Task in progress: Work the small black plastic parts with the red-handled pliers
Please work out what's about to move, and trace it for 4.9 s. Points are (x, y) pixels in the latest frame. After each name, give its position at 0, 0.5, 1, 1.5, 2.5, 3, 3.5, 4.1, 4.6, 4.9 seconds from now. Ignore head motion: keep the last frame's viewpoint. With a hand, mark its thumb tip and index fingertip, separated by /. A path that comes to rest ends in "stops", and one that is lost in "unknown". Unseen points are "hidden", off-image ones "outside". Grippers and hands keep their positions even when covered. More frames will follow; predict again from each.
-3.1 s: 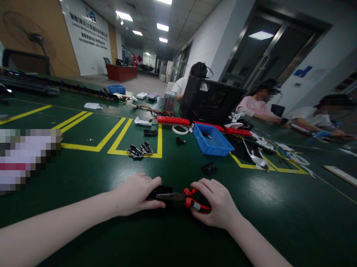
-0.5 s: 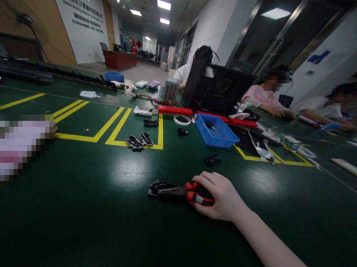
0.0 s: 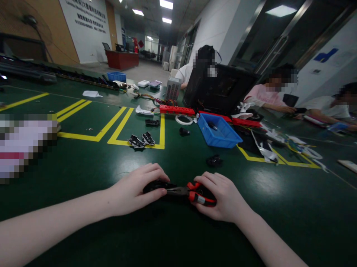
left hand: (165, 188)/(169, 184) (160, 196)/(169, 186) (161, 195)/(164, 192) (162, 195)/(162, 193) unknown
right hand: (196, 198)/(194, 182) (196, 199)/(194, 181) (197, 197)/(195, 179) (196, 196)/(195, 180) (195, 193)/(194, 178) (196, 191)/(194, 177) (196, 192)/(193, 178) (197, 191)/(195, 175) stops

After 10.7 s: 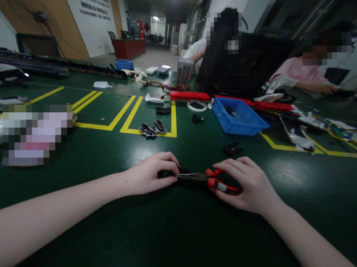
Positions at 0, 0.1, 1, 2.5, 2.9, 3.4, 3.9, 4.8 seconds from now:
red-handled pliers: (208, 178) (207, 178) (207, 168) (205, 166) (205, 166) (205, 165) (207, 176) (206, 178)
small black plastic part: (173, 174) (174, 174) (175, 177) (176, 184) (176, 182) (181, 178) (179, 177) (176, 177)
left hand: (176, 179)/(179, 179) (176, 178)/(179, 180) (177, 179)/(178, 180) (181, 194)/(185, 188) (182, 191)/(185, 185) (179, 186)/(181, 177) (177, 181)/(182, 178) (178, 184)/(180, 177)
right hand: (215, 183)/(214, 167) (215, 184)/(213, 167) (213, 177)/(213, 157) (189, 187)/(186, 191) (191, 187)/(186, 190) (206, 172)/(208, 158) (206, 184)/(209, 165) (205, 190)/(205, 167)

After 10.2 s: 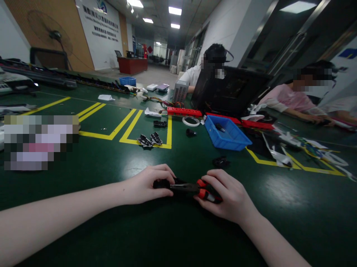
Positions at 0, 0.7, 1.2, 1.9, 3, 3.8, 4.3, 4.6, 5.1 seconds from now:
left hand: (172, 194)/(175, 189) (172, 192)/(175, 189) (172, 193)/(175, 189) (172, 194)/(175, 189) (172, 195)/(174, 191) (172, 194)/(174, 189) (173, 185)/(175, 188) (173, 182)/(172, 189) (174, 181)/(172, 188)

